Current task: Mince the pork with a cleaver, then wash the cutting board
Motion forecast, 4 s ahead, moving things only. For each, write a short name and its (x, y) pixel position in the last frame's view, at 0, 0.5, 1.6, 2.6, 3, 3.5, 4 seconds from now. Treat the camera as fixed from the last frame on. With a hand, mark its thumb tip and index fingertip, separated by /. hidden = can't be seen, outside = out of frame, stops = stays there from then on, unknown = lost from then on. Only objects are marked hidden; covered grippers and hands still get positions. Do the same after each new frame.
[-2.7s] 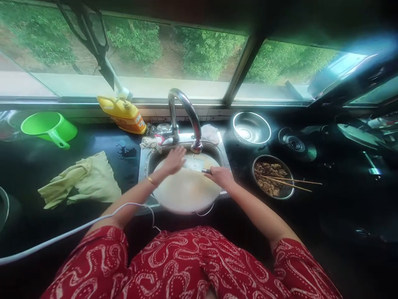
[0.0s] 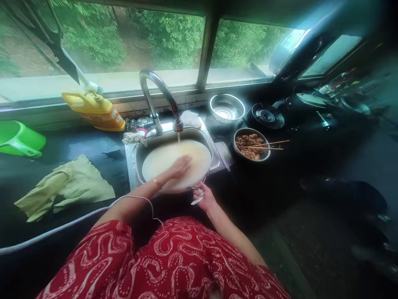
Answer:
round white cutting board: (177, 165) (188, 190) (183, 189) (185, 188) stops
left hand: (189, 167)/(191, 162) (213, 174)/(216, 167) (209, 181)/(213, 181) unknown
right hand: (199, 181)/(200, 187) (222, 209)/(221, 222) (219, 215)/(216, 226) (222, 215)/(219, 224) (220, 214)/(218, 223) stops

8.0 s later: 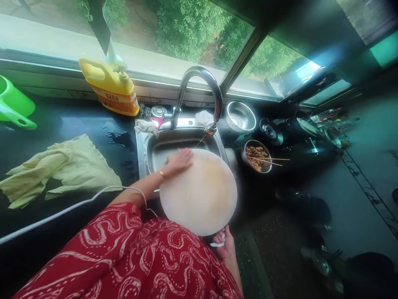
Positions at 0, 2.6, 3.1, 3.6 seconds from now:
right hand: (227, 223)/(223, 232) outside unknown

